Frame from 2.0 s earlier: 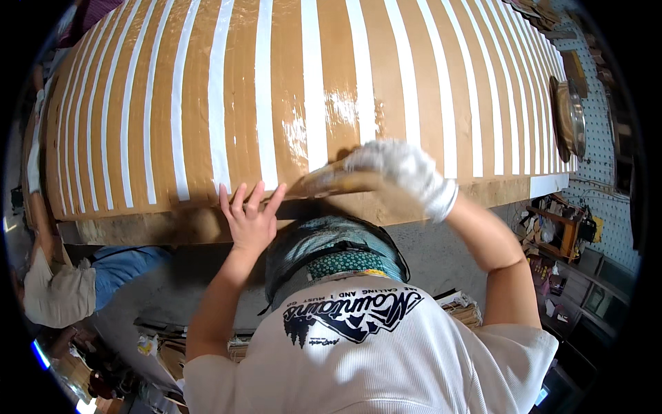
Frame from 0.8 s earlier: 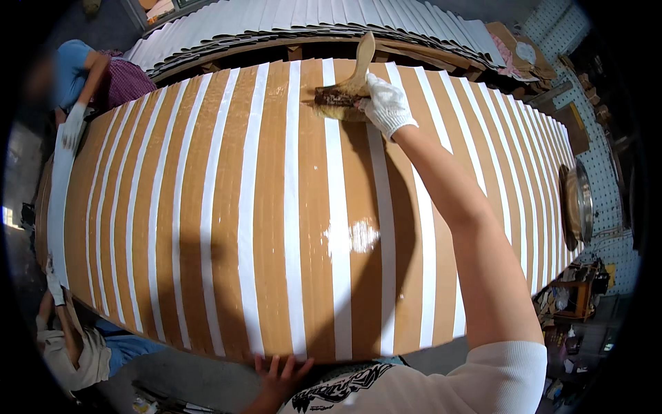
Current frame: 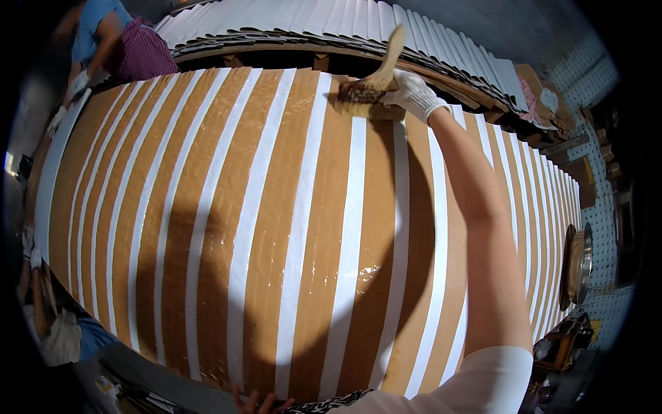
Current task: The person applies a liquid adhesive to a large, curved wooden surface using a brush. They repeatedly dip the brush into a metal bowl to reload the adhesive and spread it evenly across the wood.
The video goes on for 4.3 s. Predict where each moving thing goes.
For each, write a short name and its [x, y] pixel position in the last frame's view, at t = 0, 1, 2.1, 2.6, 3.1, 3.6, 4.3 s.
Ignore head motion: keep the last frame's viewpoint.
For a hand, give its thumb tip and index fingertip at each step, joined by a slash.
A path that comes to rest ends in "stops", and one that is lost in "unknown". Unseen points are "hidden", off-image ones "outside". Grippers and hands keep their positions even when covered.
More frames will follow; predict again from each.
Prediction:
wide wooden-handled glue brush: [372, 89] [313, 63] [347, 56] [377, 47] [275, 74] [403, 80] [426, 151]
left hand: [283, 395]/[289, 390] [287, 400]/[294, 392] [282, 397]/[296, 396] [281, 395]/[295, 394] [287, 393]/[301, 392] [298, 398]/[303, 393] [295, 391]/[296, 388]
right hand: [385, 97]/[382, 78] [320, 78]/[322, 59] [357, 65]/[359, 51] [363, 53]/[369, 46] [264, 83]/[281, 78] [393, 77]/[412, 77] [422, 143]/[430, 144]

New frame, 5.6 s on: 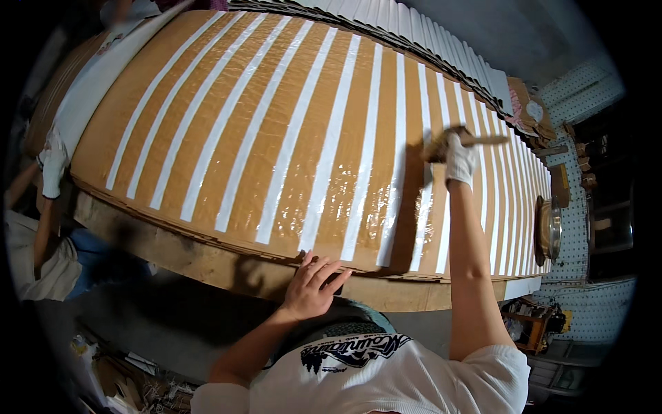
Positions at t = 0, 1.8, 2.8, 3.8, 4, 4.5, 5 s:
wide wooden-handled glue brush: [455, 143] [450, 219] [421, 227] [361, 246] [313, 252] [341, 255] [397, 271]
left hand: [329, 284]/[348, 270] [223, 251]/[225, 229] [202, 241]/[198, 217] [266, 261]/[272, 240] [251, 258]/[254, 235] [246, 258]/[249, 234] [294, 274]/[304, 249]
right hand: [452, 134]/[456, 138] [442, 214]/[459, 201] [412, 233]/[428, 212] [359, 259]/[346, 237] [331, 263]/[315, 241] [353, 266]/[341, 247] [411, 275]/[406, 259]

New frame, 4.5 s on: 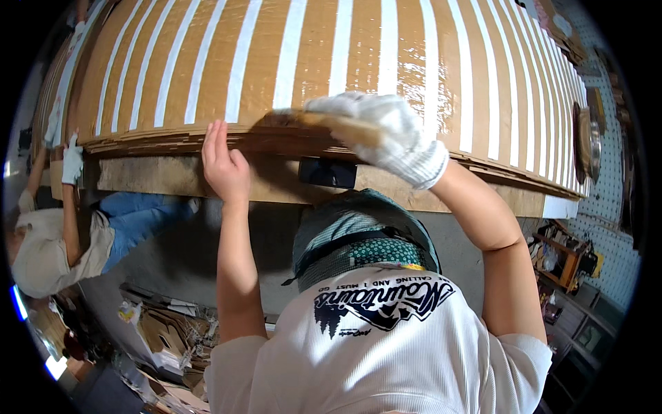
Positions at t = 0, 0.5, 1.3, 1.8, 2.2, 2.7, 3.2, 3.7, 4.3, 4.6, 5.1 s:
wide wooden-handled glue brush: [326, 122] [407, 144] [513, 105] [525, 119] [521, 118] [572, 139] [605, 151] [596, 150] [597, 123] [565, 86] [457, 35]
left hand: [226, 151]/[223, 123] [277, 156]/[281, 122] [349, 164]/[361, 134] [464, 180]/[485, 167] [496, 178]/[508, 164] [487, 175]/[493, 153] [470, 174]/[485, 150] [480, 170]/[494, 151] [487, 180]/[500, 161] [426, 173]/[441, 150] [392, 176]/[411, 153]
right hand: [336, 128]/[314, 103] [424, 145]/[412, 121] [530, 122]/[522, 109] [540, 145]/[542, 138] [535, 132]/[538, 124] [581, 136]/[580, 126] [601, 148]/[601, 147] [600, 148]/[597, 147] [604, 128]/[598, 121] [573, 88]/[565, 79] [464, 44]/[465, 30]

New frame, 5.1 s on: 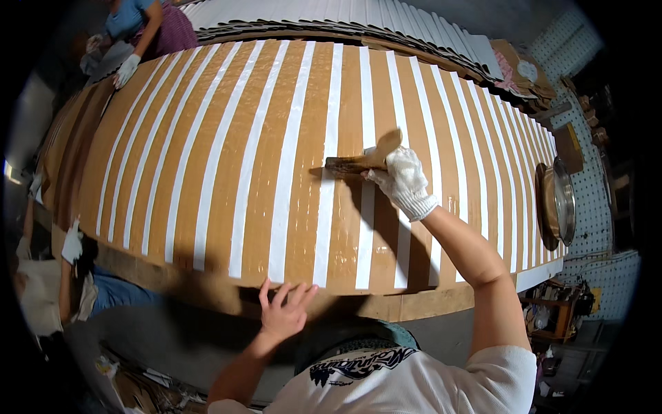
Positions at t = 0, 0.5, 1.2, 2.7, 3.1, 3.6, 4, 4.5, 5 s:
wide wooden-handled glue brush: [362, 161] [364, 60] [352, 144] [404, 233] [404, 228] [393, 71] [381, 63] [418, 264] [419, 289]
left hand: [301, 307]/[315, 289] [306, 317]/[313, 306] [306, 305]/[315, 298] [312, 309]/[331, 287] [336, 310]/[356, 290] [341, 319]/[345, 308] [337, 325]/[344, 313] [335, 307]/[351, 291] [332, 306]/[354, 283]
right hand: [369, 171]/[371, 154] [363, 71]/[373, 63] [371, 144]/[352, 131] [410, 247]/[404, 235] [415, 239]/[416, 223] [398, 79]/[405, 71] [397, 69]/[396, 62] [429, 257]/[421, 244] [430, 284]/[423, 274]

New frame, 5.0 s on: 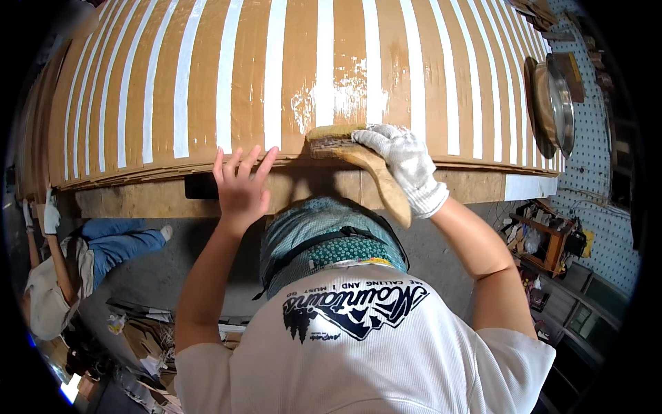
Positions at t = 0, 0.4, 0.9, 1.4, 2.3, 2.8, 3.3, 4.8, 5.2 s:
wide wooden-handled glue brush: [354, 153] [339, 141] [323, 154] outside outside outside outside [317, 128] [330, 126]
left hand: [257, 185]/[275, 151] [256, 185]/[270, 149] [261, 188]/[271, 159] [268, 194]/[273, 178] [259, 198]/[267, 185] [266, 200]/[273, 187] [279, 200]/[280, 188] [190, 176]/[182, 154] [185, 186]/[179, 157]
right hand: [369, 147]/[356, 132] [356, 134]/[346, 122] [329, 137]/[323, 114] outside outside outside outside [313, 125]/[288, 116] [322, 137]/[310, 124]

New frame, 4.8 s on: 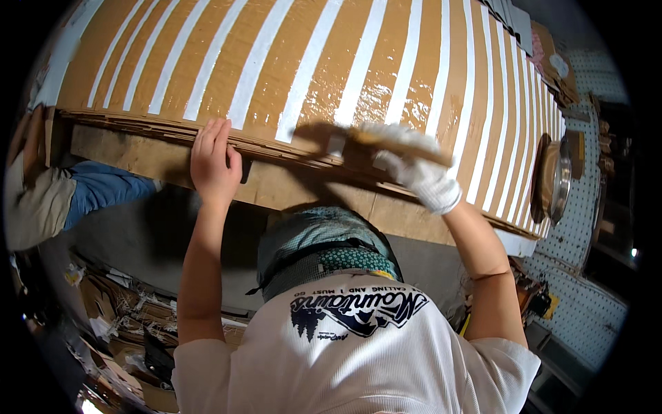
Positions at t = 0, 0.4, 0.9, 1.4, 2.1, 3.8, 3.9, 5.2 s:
wide wooden-handled glue brush: [385, 148] [395, 150] [322, 92] [458, 24] outside [466, 4] [476, 13] outside
left hand: [228, 147]/[229, 122] [218, 156]/[227, 124] [221, 155]/[226, 128] [221, 159]/[228, 138] [214, 181]/[222, 162] [226, 167]/[227, 147] [225, 164]/[227, 148] [222, 153]/[228, 135]
right hand: [380, 144]/[363, 128] [384, 157]/[377, 141] [314, 115]/[337, 129] [442, 14]/[454, 25] outside outside/[461, 0] outside/[470, 8] outside

